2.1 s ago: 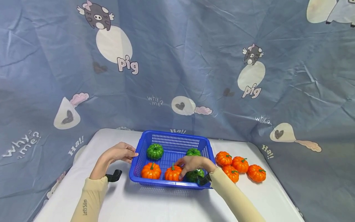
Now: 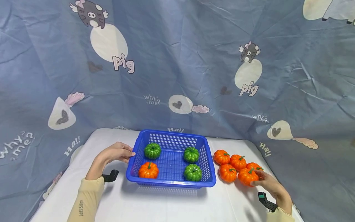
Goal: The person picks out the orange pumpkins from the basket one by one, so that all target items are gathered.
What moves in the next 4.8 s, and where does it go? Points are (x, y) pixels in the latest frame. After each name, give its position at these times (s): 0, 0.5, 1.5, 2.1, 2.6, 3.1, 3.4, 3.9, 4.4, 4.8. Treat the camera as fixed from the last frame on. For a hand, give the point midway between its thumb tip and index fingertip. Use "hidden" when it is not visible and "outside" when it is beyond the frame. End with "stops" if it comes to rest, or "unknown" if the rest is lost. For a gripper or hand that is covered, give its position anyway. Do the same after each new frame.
small orange pumpkin: (148, 171) (148, 171) (148, 171) (148, 171) (148, 171) (148, 172) (150, 171) (162, 160) (184, 157) (210, 158)
right hand: (248, 177) (244, 178) (184, 153) (157, 160) (150, 166) (146, 170) (149, 168) (161, 159) (184, 155) (211, 157)

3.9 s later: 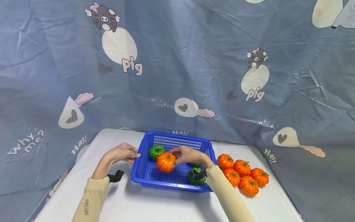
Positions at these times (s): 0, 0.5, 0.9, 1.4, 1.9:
small orange pumpkin: (166, 162) (188, 160) (215, 162) (255, 171) hidden
right hand: (165, 161) (188, 158) (215, 161) (255, 172) unknown

